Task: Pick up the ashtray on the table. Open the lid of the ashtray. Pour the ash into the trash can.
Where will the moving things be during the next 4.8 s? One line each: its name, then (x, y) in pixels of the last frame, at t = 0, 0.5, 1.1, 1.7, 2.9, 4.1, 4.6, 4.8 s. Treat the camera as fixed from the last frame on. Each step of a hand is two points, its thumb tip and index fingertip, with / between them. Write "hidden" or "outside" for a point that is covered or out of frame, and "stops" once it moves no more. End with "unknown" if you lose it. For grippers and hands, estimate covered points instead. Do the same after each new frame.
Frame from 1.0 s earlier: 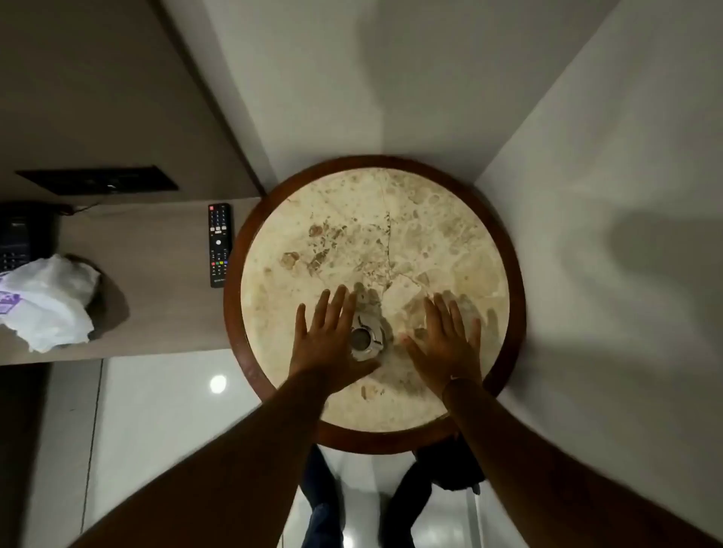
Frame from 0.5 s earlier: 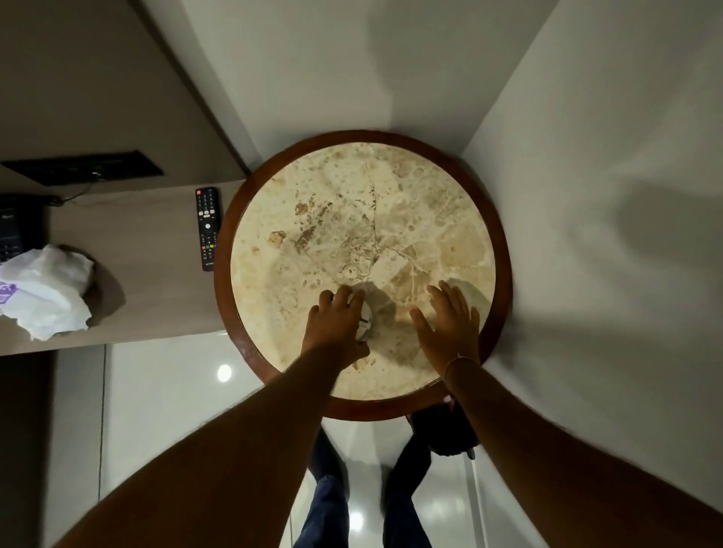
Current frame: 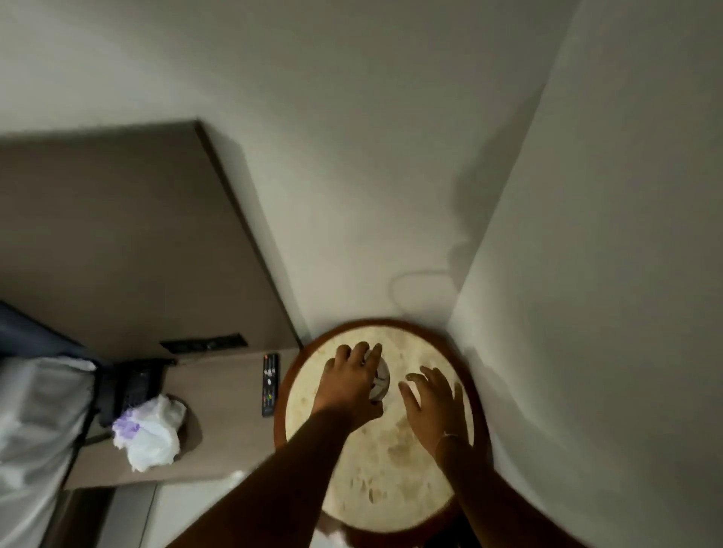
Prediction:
steel ashtray lid: (375, 379) (362, 136) outside outside (385, 284) (388, 463) (383, 467) (384, 469)
steel ashtray bowl: (376, 382) (367, 142) outside (427, 2) (485, 309) (482, 527) (481, 547) (478, 542)
left hand: (381, 403)/(377, 341) (372, 182)/(358, 66) outside outside (410, 304)/(372, 255) (400, 477)/(384, 438) (396, 478)/(377, 443) (397, 481)/(378, 445)
right hand: (402, 384)/(405, 377) (430, 116)/(444, 95) outside outside (519, 304)/(453, 308) (505, 519)/(472, 511) (503, 542)/(477, 532) (498, 537)/(475, 529)

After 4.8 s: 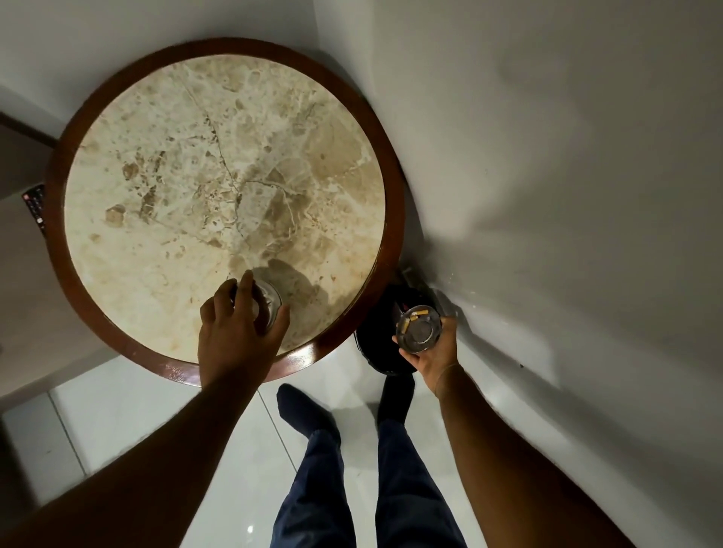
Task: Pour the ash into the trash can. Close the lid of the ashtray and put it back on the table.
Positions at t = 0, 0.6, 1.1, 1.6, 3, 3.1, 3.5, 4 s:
steel ashtray lid: (262, 305) (264, 320) (253, 325) (168, 268) hidden hidden hidden hidden
steel ashtray bowl: (418, 329) (409, 319) (408, 323) (427, 275) hidden hidden hidden hidden
left hand: (287, 313)/(246, 278) (288, 325)/(247, 291) (278, 331)/(236, 296) (208, 280)/(124, 222) unknown
right hand: (440, 317)/(414, 317) (389, 323)/(416, 308) (389, 334)/(414, 305) (396, 292)/(437, 254) unknown

